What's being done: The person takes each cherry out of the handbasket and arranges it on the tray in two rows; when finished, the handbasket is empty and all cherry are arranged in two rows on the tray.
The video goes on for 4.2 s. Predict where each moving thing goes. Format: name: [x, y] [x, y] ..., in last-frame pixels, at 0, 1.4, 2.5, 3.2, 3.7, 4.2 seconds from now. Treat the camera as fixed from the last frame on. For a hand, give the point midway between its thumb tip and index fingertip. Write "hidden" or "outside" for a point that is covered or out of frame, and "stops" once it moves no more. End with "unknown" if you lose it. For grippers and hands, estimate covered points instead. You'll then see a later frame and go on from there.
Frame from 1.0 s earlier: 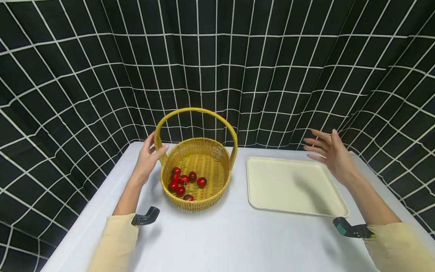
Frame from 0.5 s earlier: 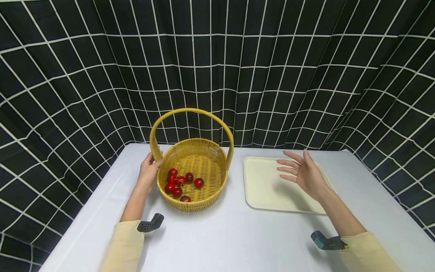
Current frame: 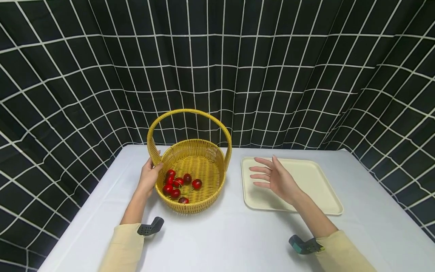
right hand: [267, 158] [213, 156] [200, 159] [196, 176] [196, 183] [196, 184]

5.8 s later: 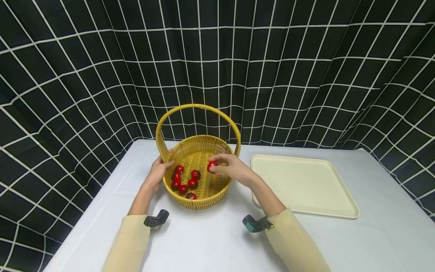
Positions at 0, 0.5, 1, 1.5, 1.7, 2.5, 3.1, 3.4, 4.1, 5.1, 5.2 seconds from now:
red cherry with stem: [212, 166] [225, 169] [244, 158] [266, 150] [267, 154] [262, 164] stops
right hand: [213, 166] [226, 167] [248, 156] [271, 148] [273, 151] [267, 161] [267, 162] [268, 161] [276, 159] [284, 146] [283, 144]

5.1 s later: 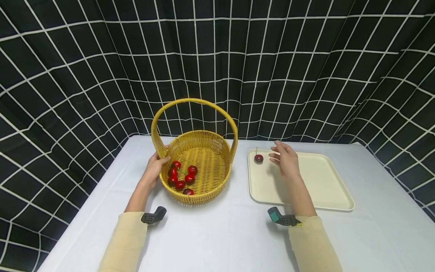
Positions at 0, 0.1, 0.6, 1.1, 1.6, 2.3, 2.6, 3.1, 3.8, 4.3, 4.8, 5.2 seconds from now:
red cherry with stem: [188, 193] [188, 193] [188, 193] [188, 193] [188, 193] [188, 193] [188, 193] [188, 193] [190, 192] [189, 189] [188, 176] [191, 170]
right hand: [281, 142] [280, 139] [277, 131] [250, 136] [215, 152] [193, 166] [189, 177] [187, 181] [190, 191] [188, 189] [188, 174] [192, 169]

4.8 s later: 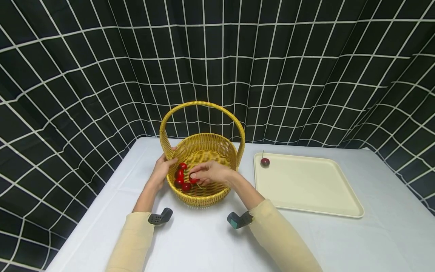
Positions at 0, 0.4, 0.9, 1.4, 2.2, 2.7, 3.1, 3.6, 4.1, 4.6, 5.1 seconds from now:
red cherry with stem: [194, 178] [197, 172] [205, 172] [216, 174] [265, 141] [277, 146] [284, 154] [285, 163] stops
right hand: [195, 176] [199, 171] [207, 171] [218, 173] [270, 137] [283, 144] [290, 152] [291, 161] [290, 161] [292, 160] [295, 160]

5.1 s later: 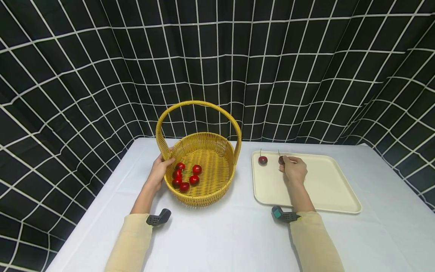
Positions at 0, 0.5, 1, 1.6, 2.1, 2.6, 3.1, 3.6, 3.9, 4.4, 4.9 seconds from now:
right hand: [293, 158] [295, 157] [305, 154] [308, 138] [306, 127] [287, 130] [248, 140] [221, 146] [214, 148] [211, 149] [206, 153]

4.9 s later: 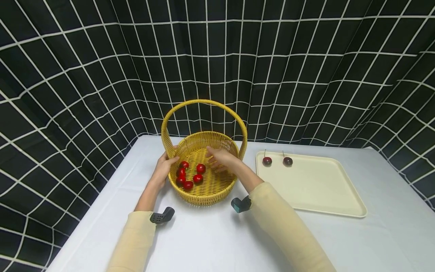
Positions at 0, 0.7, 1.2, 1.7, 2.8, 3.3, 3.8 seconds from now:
red cherry with stem: [200, 168] [200, 168] [200, 167] [202, 168] [208, 157] [210, 156] [217, 161]
right hand: [210, 153] [203, 160] [201, 166] [202, 167] [208, 157] [211, 156] [219, 160]

